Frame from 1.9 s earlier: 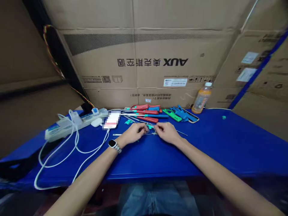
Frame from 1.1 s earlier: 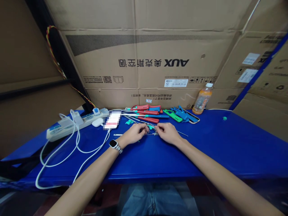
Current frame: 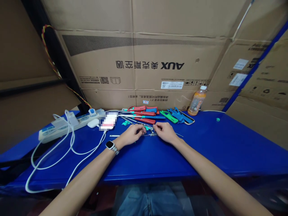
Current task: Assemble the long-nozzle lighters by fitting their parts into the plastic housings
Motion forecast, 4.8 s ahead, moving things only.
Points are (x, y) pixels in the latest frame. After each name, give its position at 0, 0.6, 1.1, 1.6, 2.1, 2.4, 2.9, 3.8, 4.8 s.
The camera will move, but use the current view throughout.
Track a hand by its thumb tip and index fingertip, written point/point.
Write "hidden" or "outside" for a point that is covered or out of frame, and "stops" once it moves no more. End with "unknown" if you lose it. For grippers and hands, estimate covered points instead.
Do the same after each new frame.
green lighter housing half (base): (170, 118) (170, 118) (170, 118) (170, 118) (170, 118) (175, 115) (175, 112) (153, 122) (142, 131)
green lighter housing half (cover): (167, 115) (167, 115) (167, 115) (167, 115) (167, 115) (172, 114) (172, 112) (151, 120) (141, 121)
left hand: (142, 131)/(145, 134) (144, 132)/(147, 134) (144, 130)/(147, 133) (144, 130)/(147, 132) (157, 121)/(160, 122) (163, 113)/(166, 113) (163, 113)/(166, 113) (142, 124)/(146, 122) (133, 120)/(132, 123)
right hand: (154, 126)/(159, 132) (153, 126)/(157, 133) (154, 126)/(157, 133) (155, 125)/(157, 132) (168, 121)/(168, 123) (171, 119)/(174, 114) (170, 119)/(172, 117) (157, 127)/(156, 126) (152, 131)/(152, 126)

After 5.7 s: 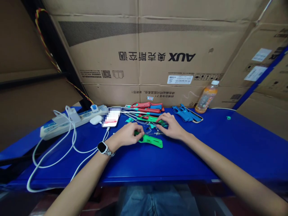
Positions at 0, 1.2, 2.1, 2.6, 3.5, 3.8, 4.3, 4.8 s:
green lighter housing half (base): (151, 140) (150, 144) (150, 144) (150, 144) (152, 136) (150, 135) stops
lighter fuel tank with wires and metal nozzle: (153, 133) (150, 124) (152, 125) (153, 125) (153, 127) (155, 131) stops
left hand: (143, 134)/(142, 137) (145, 126)/(145, 125) (140, 140)/(139, 139) (142, 127)/(143, 130) (148, 132)/(151, 133) (147, 134)/(149, 136) (147, 135)/(148, 138) (146, 134)/(147, 138)
right hand: (157, 126)/(157, 124) (156, 129)/(155, 127) (155, 129)/(157, 131) (156, 129)/(157, 131) (149, 130)/(150, 132) (154, 132)/(149, 128) (152, 134)/(148, 130) (151, 134)/(147, 131)

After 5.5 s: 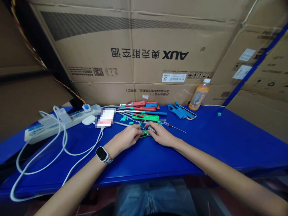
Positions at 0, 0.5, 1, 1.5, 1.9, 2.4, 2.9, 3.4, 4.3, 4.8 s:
green lighter housing half (base): (145, 134) (147, 133) (150, 137) (151, 137) (150, 134) (149, 135) (147, 135) (144, 135) stops
lighter fuel tank with wires and metal nozzle: (150, 129) (151, 129) (152, 128) (155, 129) (152, 133) (150, 134) (147, 133) (144, 132) (143, 133) (140, 133)
left hand: (140, 134)/(144, 137) (138, 138)/(146, 137) (149, 129)/(147, 126) (148, 142)/(150, 132) (150, 138)/(148, 133) (150, 138)/(148, 134) (142, 132)/(143, 133) (141, 132)/(143, 133) (134, 134)/(140, 136) (133, 135)/(136, 134)
right hand: (148, 131)/(144, 129) (150, 131)/(149, 127) (152, 129)/(151, 127) (153, 132)/(152, 130) (152, 134)/(150, 132) (153, 134)/(149, 132) (153, 134)/(151, 134) (147, 132)/(145, 131) stops

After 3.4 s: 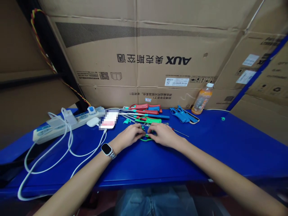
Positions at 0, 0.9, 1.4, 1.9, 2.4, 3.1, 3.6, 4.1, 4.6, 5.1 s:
small teal plastic trigger: hidden hidden hidden hidden (141, 128) (141, 128) (142, 128) (146, 131) (144, 136) (146, 137)
left hand: (144, 135)/(146, 136) (137, 137)/(142, 139) (136, 137)/(139, 137) (137, 138)/(138, 139) (139, 137)/(139, 138) (134, 127)/(136, 127) (141, 129)/(143, 128) (144, 131)/(145, 132) (142, 134)/(143, 136) (142, 135)/(142, 138)
right hand: (150, 135)/(148, 135) (150, 136)/(148, 136) (150, 136)/(149, 136) (150, 136)/(149, 136) (150, 136)/(149, 135) (151, 128)/(149, 128) (145, 128)/(146, 129) (149, 133)/(149, 134) (153, 141)/(150, 141) (153, 141)/(150, 141)

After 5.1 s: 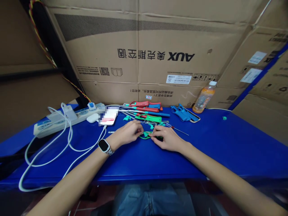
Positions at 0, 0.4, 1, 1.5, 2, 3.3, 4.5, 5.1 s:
green lighter housing half (cover): (150, 118) (150, 118) (150, 118) (150, 118) (150, 118) (150, 118) (149, 130) (148, 131)
left hand: (141, 132)/(142, 135) (142, 132)/(142, 135) (141, 136)/(141, 137) (141, 136)/(141, 138) (141, 136)/(141, 138) (147, 133)/(146, 128) (139, 132)/(139, 130) (137, 133)/(137, 132)
right hand: (153, 138)/(149, 138) (146, 135)/(148, 133) (146, 134)/(146, 133) (147, 133)/(145, 134) (147, 132)/(145, 132) (149, 121)/(150, 117) (152, 133)/(151, 128) (151, 136)/(150, 131)

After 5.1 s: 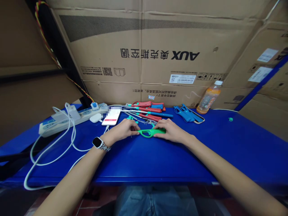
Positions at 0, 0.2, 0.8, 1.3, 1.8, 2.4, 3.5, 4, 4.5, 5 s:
small screwdriver with red and clear handle: (178, 130) (178, 130) (178, 130) (178, 130) (178, 130) (171, 122) (159, 121) (153, 115) (152, 114) (160, 114)
left hand: (140, 133)/(140, 132) (140, 133)/(138, 133) (139, 134)/(138, 134) (139, 132)/(137, 130) (137, 134)/(138, 130) (148, 130)/(147, 127) (157, 110)/(156, 108) (140, 121)/(140, 123) (141, 123)/(141, 124) (149, 125)/(147, 126)
right hand: (154, 137)/(153, 131) (154, 136)/(153, 131) (153, 135)/(152, 131) (154, 136)/(154, 132) (152, 136)/(150, 131) (171, 124)/(168, 122) (153, 115)/(156, 116) (152, 113)/(155, 113) (152, 114)/(154, 113) (161, 111)/(163, 112)

